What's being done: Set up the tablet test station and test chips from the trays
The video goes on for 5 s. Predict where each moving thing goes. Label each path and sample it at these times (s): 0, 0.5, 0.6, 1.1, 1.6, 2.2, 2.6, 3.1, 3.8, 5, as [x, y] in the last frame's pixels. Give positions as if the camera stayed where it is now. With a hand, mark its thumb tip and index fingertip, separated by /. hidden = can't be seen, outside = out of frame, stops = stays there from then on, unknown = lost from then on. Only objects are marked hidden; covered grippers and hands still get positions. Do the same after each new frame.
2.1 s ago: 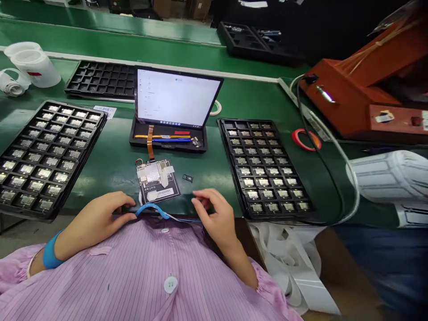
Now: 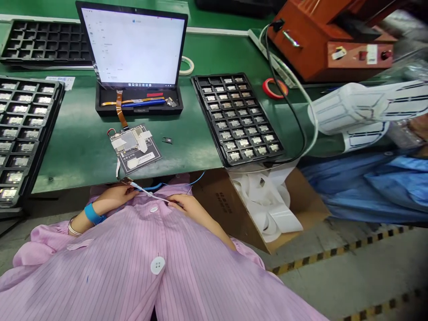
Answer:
blue coiled cord: [150, 188] [144, 187] [143, 185] hidden hidden hidden [136, 197] [136, 197] hidden hidden
left hand: [138, 192]/[141, 190] [130, 191]/[132, 189] [123, 186]/[125, 183] [131, 191]/[132, 185] [148, 200]/[153, 191] [143, 191]/[143, 196] [100, 197]/[101, 192] [75, 177]/[74, 161] [123, 172]/[116, 141] [125, 183]/[131, 167]
right hand: [169, 203]/[165, 203] [184, 175]/[186, 179] [185, 173]/[185, 176] [193, 163]/[192, 166] unknown

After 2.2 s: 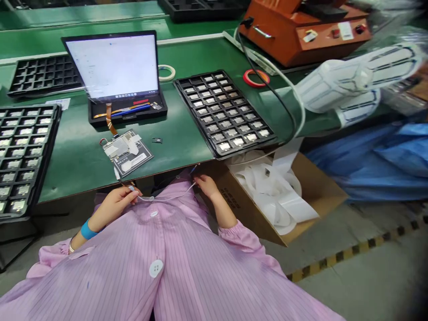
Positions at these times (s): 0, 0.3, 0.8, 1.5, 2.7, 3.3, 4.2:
white USB cable: [148, 198] [143, 190] [143, 190] [143, 190] hidden hidden hidden
left hand: [139, 191]/[141, 197] [100, 201]/[102, 198] [73, 182]/[72, 168] [119, 175]/[109, 147] [120, 185]/[125, 169] [134, 178]/[135, 161] [134, 175]/[134, 159]
right hand: [195, 179]/[192, 179] [192, 192]/[191, 190] [172, 184]/[167, 181] [145, 170]/[142, 151] [137, 172]/[129, 161] [139, 174]/[132, 167] [141, 172]/[132, 158]

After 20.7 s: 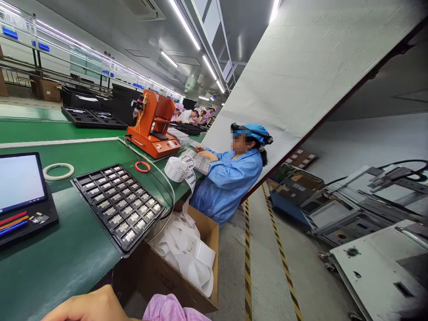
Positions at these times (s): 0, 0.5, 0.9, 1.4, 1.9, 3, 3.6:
small black card holder: hidden hidden [39, 320] [39, 310] [36, 314] [39, 317] outside

